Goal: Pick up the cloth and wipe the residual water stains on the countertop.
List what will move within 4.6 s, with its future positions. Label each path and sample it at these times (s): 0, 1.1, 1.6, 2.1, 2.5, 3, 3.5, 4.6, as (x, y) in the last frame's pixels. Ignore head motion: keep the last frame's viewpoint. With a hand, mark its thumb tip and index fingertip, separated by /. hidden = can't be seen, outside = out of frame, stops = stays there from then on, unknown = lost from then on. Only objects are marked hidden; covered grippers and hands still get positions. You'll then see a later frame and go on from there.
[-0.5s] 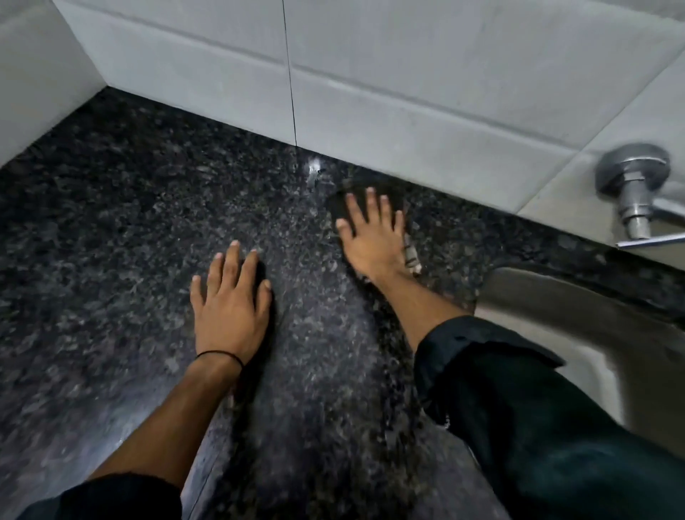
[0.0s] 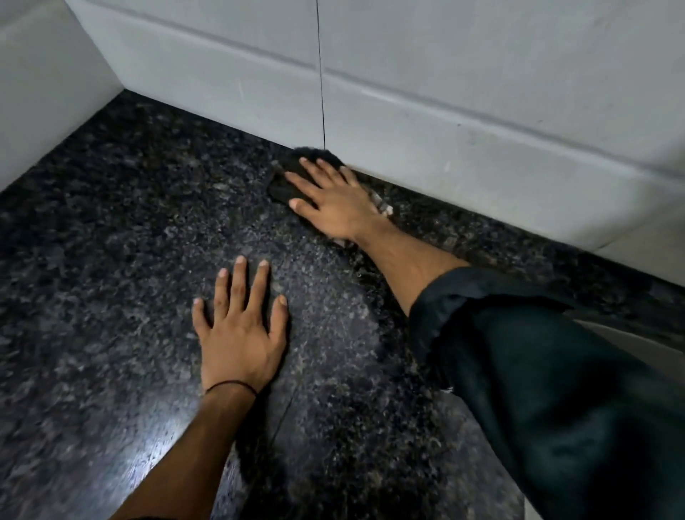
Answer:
dark wiping cloth: (316, 188) (470, 241) (505, 293) (470, 400) (459, 345) (498, 489) outside outside
left hand: (279, 299)/(260, 262) (251, 298)/(236, 272) (361, 361)/(351, 317) (374, 395)/(359, 345) (360, 390)/(355, 342) outside outside outside
right hand: (295, 201)/(291, 174) (448, 254)/(446, 218) (500, 315)/(484, 275) (481, 446)/(452, 395) (431, 376)/(434, 327) outside/(480, 456) outside outside

